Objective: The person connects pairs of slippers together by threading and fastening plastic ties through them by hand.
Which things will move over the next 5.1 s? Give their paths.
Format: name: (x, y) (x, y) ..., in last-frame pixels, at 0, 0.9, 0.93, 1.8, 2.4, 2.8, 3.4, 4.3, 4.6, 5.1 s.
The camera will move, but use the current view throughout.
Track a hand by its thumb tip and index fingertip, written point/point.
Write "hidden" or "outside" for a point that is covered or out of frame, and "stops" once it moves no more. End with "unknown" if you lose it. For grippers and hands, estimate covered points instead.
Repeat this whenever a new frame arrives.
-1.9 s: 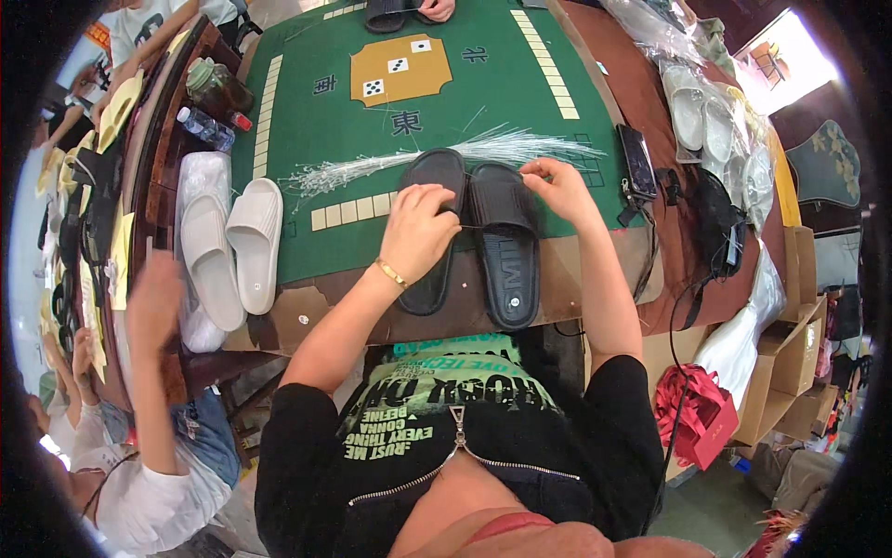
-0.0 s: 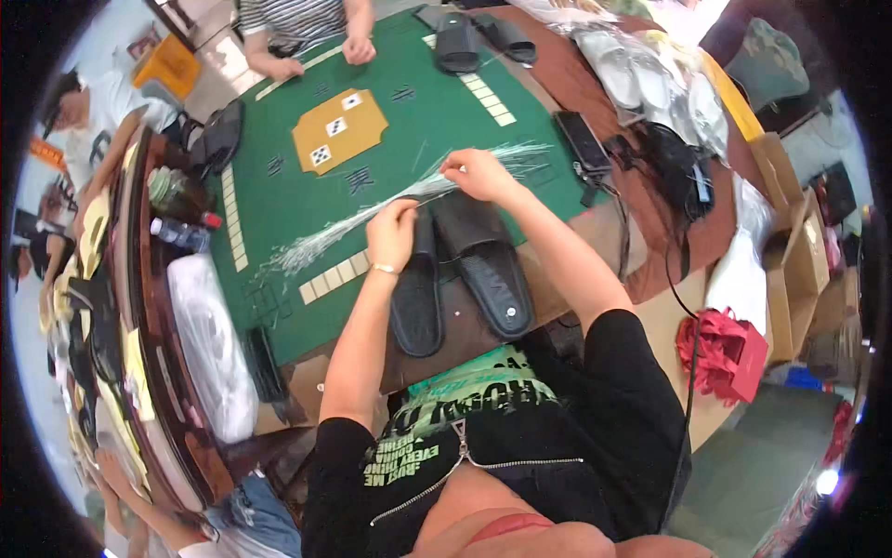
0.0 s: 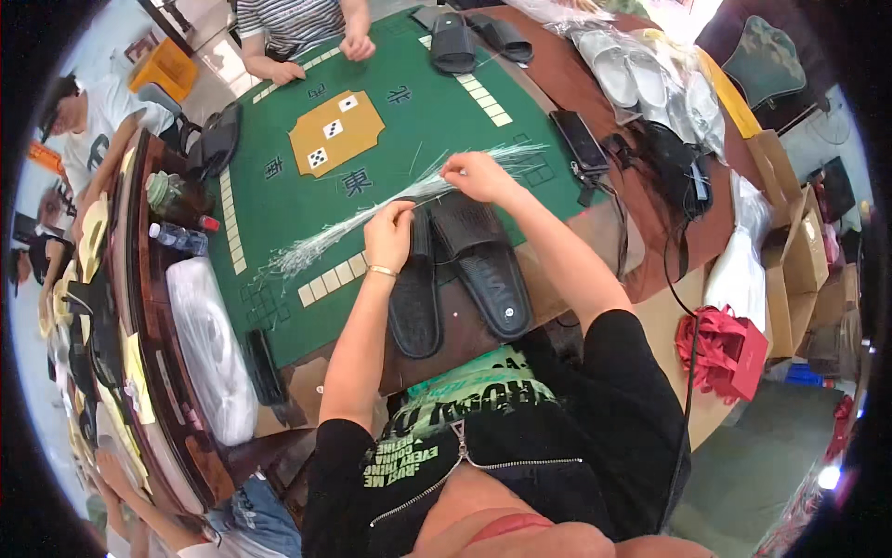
pair of black slippers: (453, 272) (465, 266) (464, 264) (464, 257) (469, 260) (469, 255) (465, 258) (448, 264) (348, 339) (274, 336)
left hand: (410, 210)/(413, 203) (443, 213)/(428, 189) (444, 209)/(428, 185) (442, 192)/(441, 192) (444, 192)/(443, 192) unknown
right hand: (445, 176)/(446, 173) (458, 174)/(461, 174) (456, 175)/(459, 175) (487, 153)/(489, 156) (459, 179)/(462, 181) (485, 149)/(487, 154) (493, 150)/(495, 156) (500, 168)/(497, 166) (497, 173)/(493, 172) (552, 107)/(529, 106)

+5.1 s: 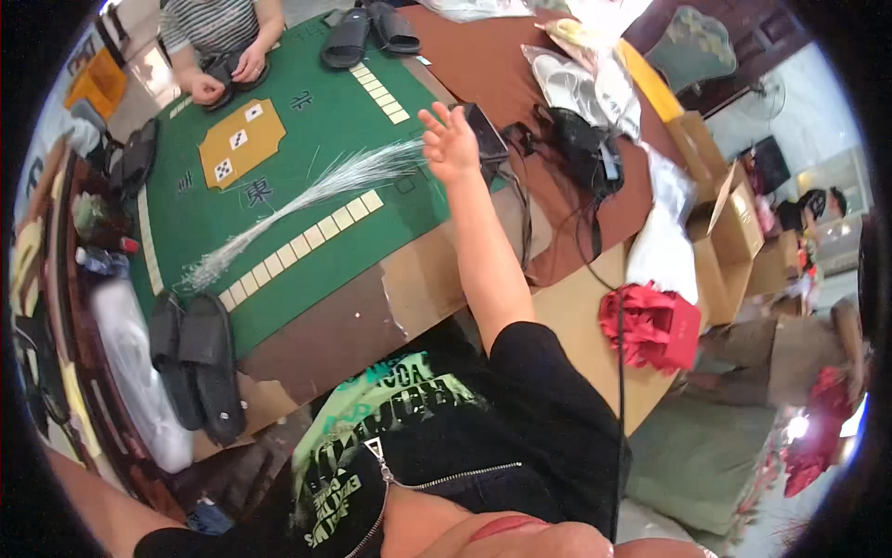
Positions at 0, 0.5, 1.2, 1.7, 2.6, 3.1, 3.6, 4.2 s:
pair of black slippers: (369, 33) (369, 33) (385, 33) (385, 27) (342, 267) (337, 273) (340, 264) (360, 274)
left hand: (204, 163)/(199, 137) (240, 257)/(234, 241) (333, 305)/(329, 296) (326, 297)/(322, 286) (291, 276)/(293, 264) (297, 284)/(292, 268) (294, 271)/(292, 250) (333, 222)/(330, 207)
right hand: (463, 107)/(441, 107) (451, 94)/(436, 100) (399, 69)/(404, 46) outside outside (340, 168)/(343, 127) (408, 205)/(403, 175) (397, 206)/(394, 180)

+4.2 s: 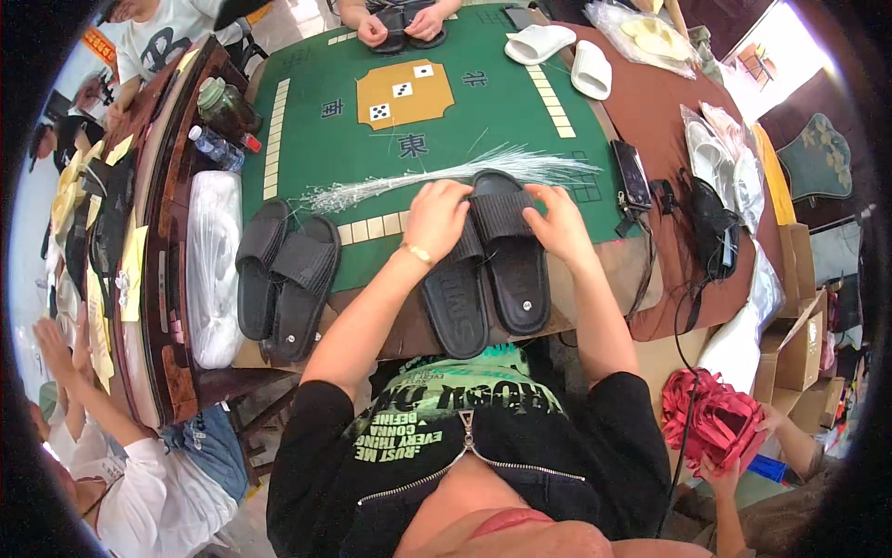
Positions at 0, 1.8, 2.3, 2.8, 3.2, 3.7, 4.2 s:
left hand: (465, 205)/(467, 191) (506, 199)/(489, 201) (491, 212)/(490, 208) (473, 187)/(475, 191) (465, 193)/(464, 194) stops

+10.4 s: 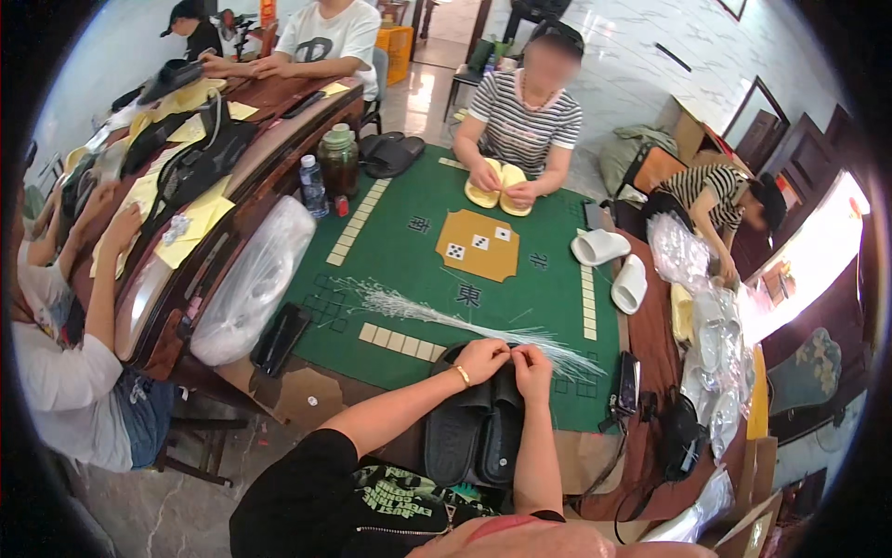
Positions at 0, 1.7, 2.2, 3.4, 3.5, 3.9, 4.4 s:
pair of black slippers: (475, 418) (478, 402) (465, 407) (422, 386) (397, 362) (343, 351) (351, 350)
left hand: (509, 354)/(507, 352) (484, 421)/(466, 399) (470, 418)/(443, 411) (417, 392)/(395, 394) (388, 367)/(368, 368) (365, 367)/(360, 358) (457, 433)/(456, 425)
right hand: (524, 351)/(523, 350) (529, 394)/(542, 389) (521, 420)/(541, 401) outside outside (545, 453)/(537, 444) (619, 320)/(628, 315)

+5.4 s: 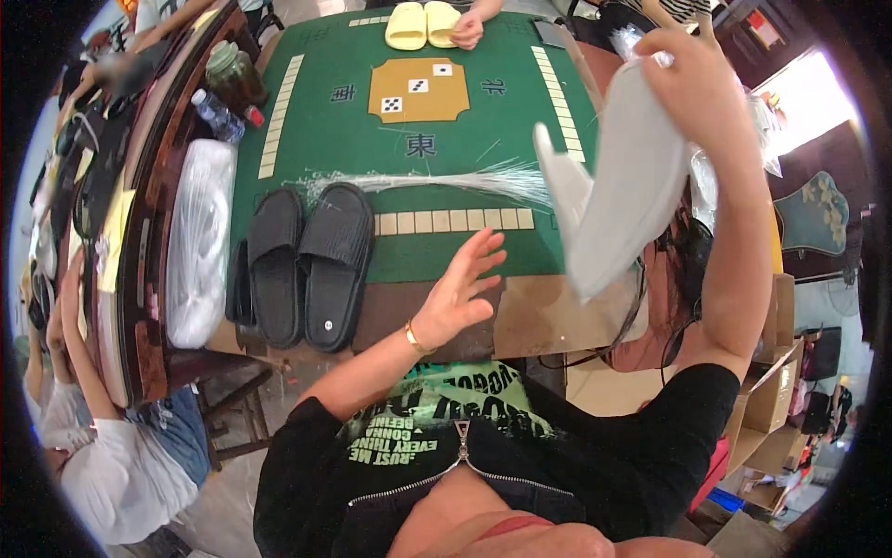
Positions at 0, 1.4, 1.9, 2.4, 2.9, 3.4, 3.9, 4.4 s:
pair of white slippers: (613, 188) (472, 281) (476, 285) (476, 283) (472, 283) stops
left hand: (488, 309)/(486, 229) (429, 257)/(415, 222) (480, 215)/(473, 210) (482, 195)/(479, 194) (487, 203)/(485, 198) (480, 189)/(480, 184) (483, 196)/(483, 193) (481, 196)/(481, 192)
right hand: (652, 55)/(644, 40) (526, 267)/(534, 239) (523, 258)/(530, 237) (506, 205)/(506, 197) (502, 201)/(503, 197) (493, 200)/(494, 199) (493, 201)/(495, 199) (502, 195)/(504, 195)

